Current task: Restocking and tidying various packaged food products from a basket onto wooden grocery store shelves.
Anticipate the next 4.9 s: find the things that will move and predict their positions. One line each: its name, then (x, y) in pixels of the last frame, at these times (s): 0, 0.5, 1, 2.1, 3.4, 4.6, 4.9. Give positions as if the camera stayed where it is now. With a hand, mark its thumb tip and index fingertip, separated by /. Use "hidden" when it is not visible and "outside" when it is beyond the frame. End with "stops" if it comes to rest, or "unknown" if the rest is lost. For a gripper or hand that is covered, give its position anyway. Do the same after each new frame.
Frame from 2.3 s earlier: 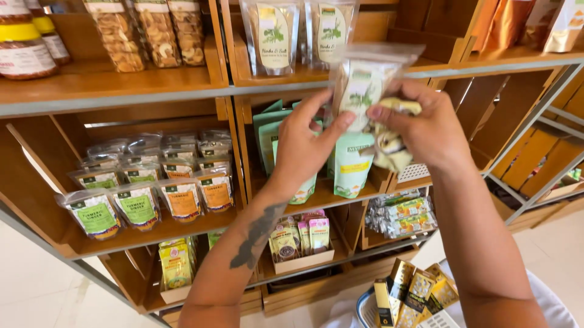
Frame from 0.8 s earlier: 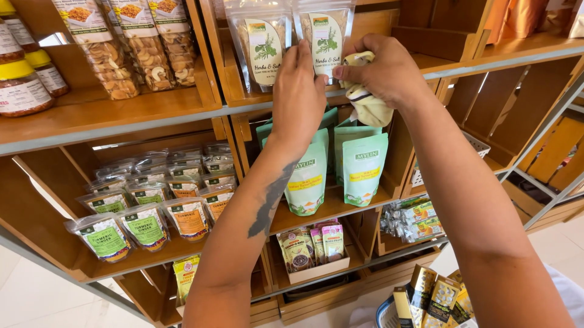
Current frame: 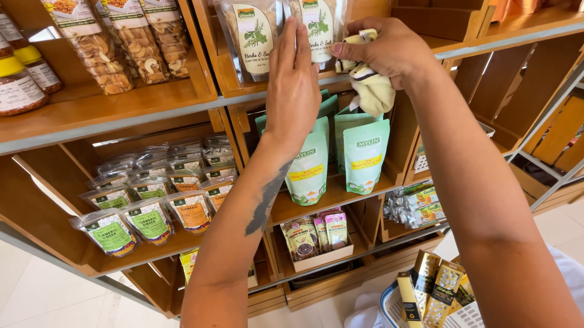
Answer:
clear Herbs & Salt pouch: (318, 29) (309, 10) stops
clear Herbs & Salt pouch: hidden hidden hidden hidden (328, 44) (325, 10) (325, 20)
pale yellow striped cloth: (369, 80) (372, 82) (345, 226) (427, 277) (332, 48) stops
left hand: (313, 65)/(303, 26) (321, 80)/(311, 48) (333, 196)/(351, 187) (415, 239)/(419, 243) (330, 26)/(324, 4) (333, 36)/(325, 15) (334, 35)/(326, 13)
right hand: (334, 52)/(344, 38) (343, 57)/(350, 34) (339, 234)/(343, 211) (433, 272)/(427, 245) (334, 21)/(336, 26) outside (328, 10)/outside

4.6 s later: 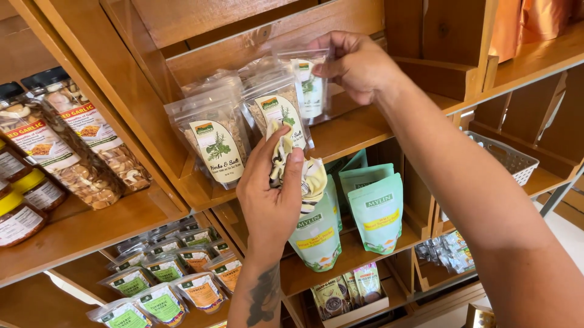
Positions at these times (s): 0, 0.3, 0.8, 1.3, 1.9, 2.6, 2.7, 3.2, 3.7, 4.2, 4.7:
clear Herbs & Salt pouch: (307, 84) (309, 94) (304, 93) (307, 105) hidden hidden hidden hidden hidden hidden hidden
pale yellow striped cloth: (299, 173) (300, 172) (302, 176) (324, 229) outside outside outside outside (517, 315) (488, 285) outside
gold turmeric ginger tea box: outside outside outside outside outside (472, 324) (474, 326) (489, 325) (466, 306) (439, 320) (424, 292)
left hand: (299, 155)/(288, 132) (300, 155)/(288, 130) (304, 163)/(291, 138) (332, 226)/(321, 203) (411, 321)/outside (461, 312)/(431, 297) (467, 306)/(436, 294) (470, 305)/(457, 302) (436, 285)/(434, 269) (414, 267)/(429, 267) (402, 245)/(395, 237)
right hand: (319, 73)/(312, 50) (308, 87)/(294, 63) (320, 109)/(304, 68) (351, 267)/(336, 222) outside/(460, 327) outside outside outside outside/(513, 315) (505, 305)/(493, 277) outside

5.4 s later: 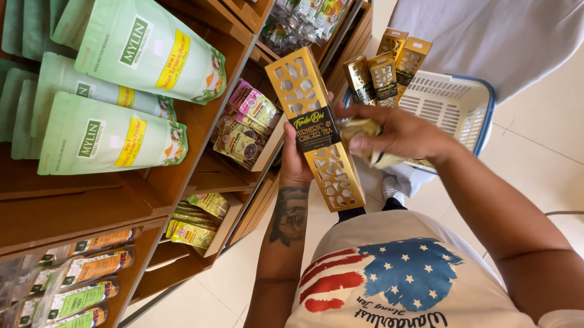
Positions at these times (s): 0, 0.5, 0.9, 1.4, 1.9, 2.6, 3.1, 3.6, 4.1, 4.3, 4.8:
pale yellow striped cloth: (367, 144) (330, 73) (375, 156) (316, 129) (345, 152) (365, 148) (384, 95) (391, 154) (389, 172) (386, 117) (379, 179)
gold turmeric ginger tea box: (315, 129) (336, 130) (304, 122) (328, 121) (329, 128) (299, 118) (313, 120) (286, 118) (292, 116) (315, 131) (276, 111)
left hand: (283, 123)/(314, 94) (308, 118)/(334, 109) (287, 124)/(302, 107) (308, 115)/(308, 98) (297, 117)/(327, 113) (279, 125)/(290, 111) (293, 126)/(291, 109) (267, 126)/(264, 109) (273, 122)/(269, 104) (291, 132)/(292, 112) (255, 119)/(258, 95)
right hand: (354, 140)/(338, 114) (354, 98)/(317, 85) (405, 151)/(360, 154) (344, 161)/(322, 158) (362, 166)/(334, 161) (353, 137)/(347, 143) (386, 83)/(373, 62) (386, 141)/(368, 134) (379, 170)/(364, 164) (390, 110)/(376, 100) (374, 164)/(359, 162)

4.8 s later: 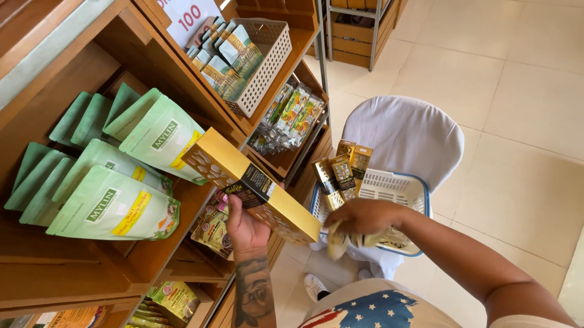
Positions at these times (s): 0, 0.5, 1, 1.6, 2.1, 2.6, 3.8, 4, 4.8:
pale yellow striped cloth: (345, 239) (332, 194) (349, 181) (342, 214) (337, 203) (339, 189) (193, 117) (110, 87) (22, 23)
gold turmeric ginger tea box: (251, 187) (293, 187) (304, 162) (253, 141) (265, 145) (274, 151) outside outside outside
left hand: (236, 195)/(239, 177) (280, 196)/(273, 173) (306, 209)/(303, 183) (273, 197)/(267, 174) (282, 200)/(278, 177) (293, 201)/(281, 174) (129, 160)/(64, 113) (45, 134)/outside (23, 73)/outside
right hand: (338, 225)/(327, 225) (315, 205)/(308, 181) (329, 183)/(320, 154) (338, 215)/(323, 203) (334, 205)/(316, 194) (316, 194)/(307, 162) (132, 125)/(113, 91) (44, 92)/(40, 65) outside

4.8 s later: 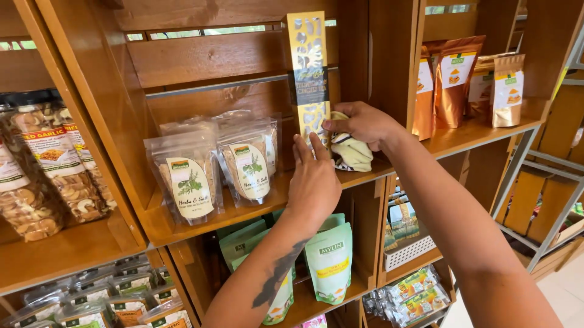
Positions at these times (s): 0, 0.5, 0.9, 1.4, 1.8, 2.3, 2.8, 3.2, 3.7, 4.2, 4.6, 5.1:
pale yellow striped cloth: (349, 148) (343, 145) (345, 143) (394, 219) outside outside outside outside outside outside outside outside
gold turmeric ginger tea box: (310, 85) (305, 87) (306, 86) (344, 127) stops
left hand: (331, 166)/(312, 135) (333, 165)/(317, 134) (340, 165)/(323, 134) (405, 264)/(398, 220) outside outside outside outside outside (412, 321)/(407, 304) outside/(410, 320) outside
right hand: (323, 128)/(325, 124) (321, 124)/(321, 119) (321, 129)/(318, 119) (401, 212)/(389, 193) outside outside outside outside outside outside outside outside/(497, 321)

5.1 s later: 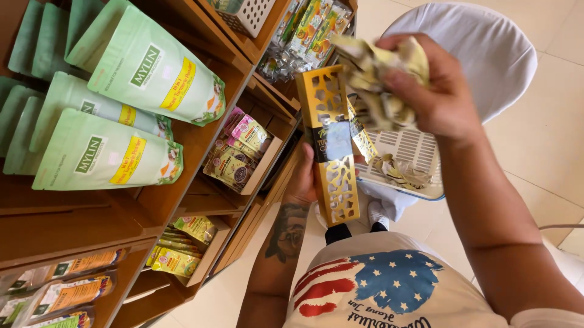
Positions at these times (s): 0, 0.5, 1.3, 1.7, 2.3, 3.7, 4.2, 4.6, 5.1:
pale yellow striped cloth: (385, 80) (370, 234) (343, 86) (383, 73) (392, 176) (240, 81) hidden outside outside
gold turmeric ginger tea box: (332, 142) (322, 129) (337, 146) (311, 141) (293, 128) outside hidden hidden outside
left hand: (304, 146)/(340, 133) (294, 132)/(315, 121) (350, 184)/(341, 147) (304, 175)/(319, 138) (270, 143)/(285, 125) (144, 108)/outside unknown
right hand: (387, 80)/(378, 53) (379, 227)/(361, 235) (350, 93)/(335, 75) (394, 69)/(382, 45) (381, 168)/(355, 170) (225, 121)/outside unknown

